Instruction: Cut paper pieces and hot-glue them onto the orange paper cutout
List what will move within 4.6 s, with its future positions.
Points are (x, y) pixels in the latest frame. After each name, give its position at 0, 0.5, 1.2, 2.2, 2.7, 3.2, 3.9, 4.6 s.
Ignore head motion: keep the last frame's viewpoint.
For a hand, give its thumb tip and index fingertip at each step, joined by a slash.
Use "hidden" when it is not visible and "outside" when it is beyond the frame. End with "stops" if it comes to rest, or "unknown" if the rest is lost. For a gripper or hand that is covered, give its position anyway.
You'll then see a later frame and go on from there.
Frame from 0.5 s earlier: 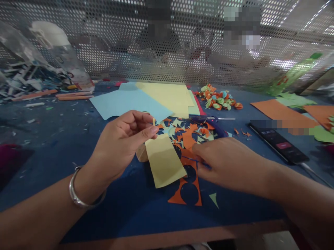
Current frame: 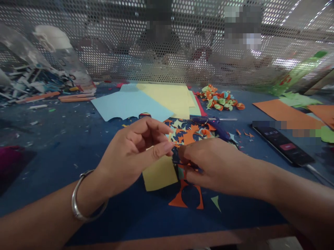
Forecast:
small yellow paper strip: (169, 138) (169, 140) (180, 158) (179, 178) (177, 174) (179, 171) hidden hidden
thin blue stick: (197, 159) (195, 155) (192, 157) (193, 172) (192, 171) (194, 170) stops
small yellow paper sheet: (159, 169) (154, 186) stops
left hand: (175, 144)/(168, 135) (176, 145)/(171, 140) (187, 162)/(182, 156) (188, 166)/(187, 165) (187, 170)/(184, 164) (186, 160)/(185, 162) (182, 166)/(185, 161) (181, 164)/(183, 160)
right hand: (188, 166)/(191, 168) (206, 158)/(212, 162) (200, 158)/(202, 163) (199, 170)/(200, 173) (196, 168)/(200, 172) (199, 166)/(198, 170) stops

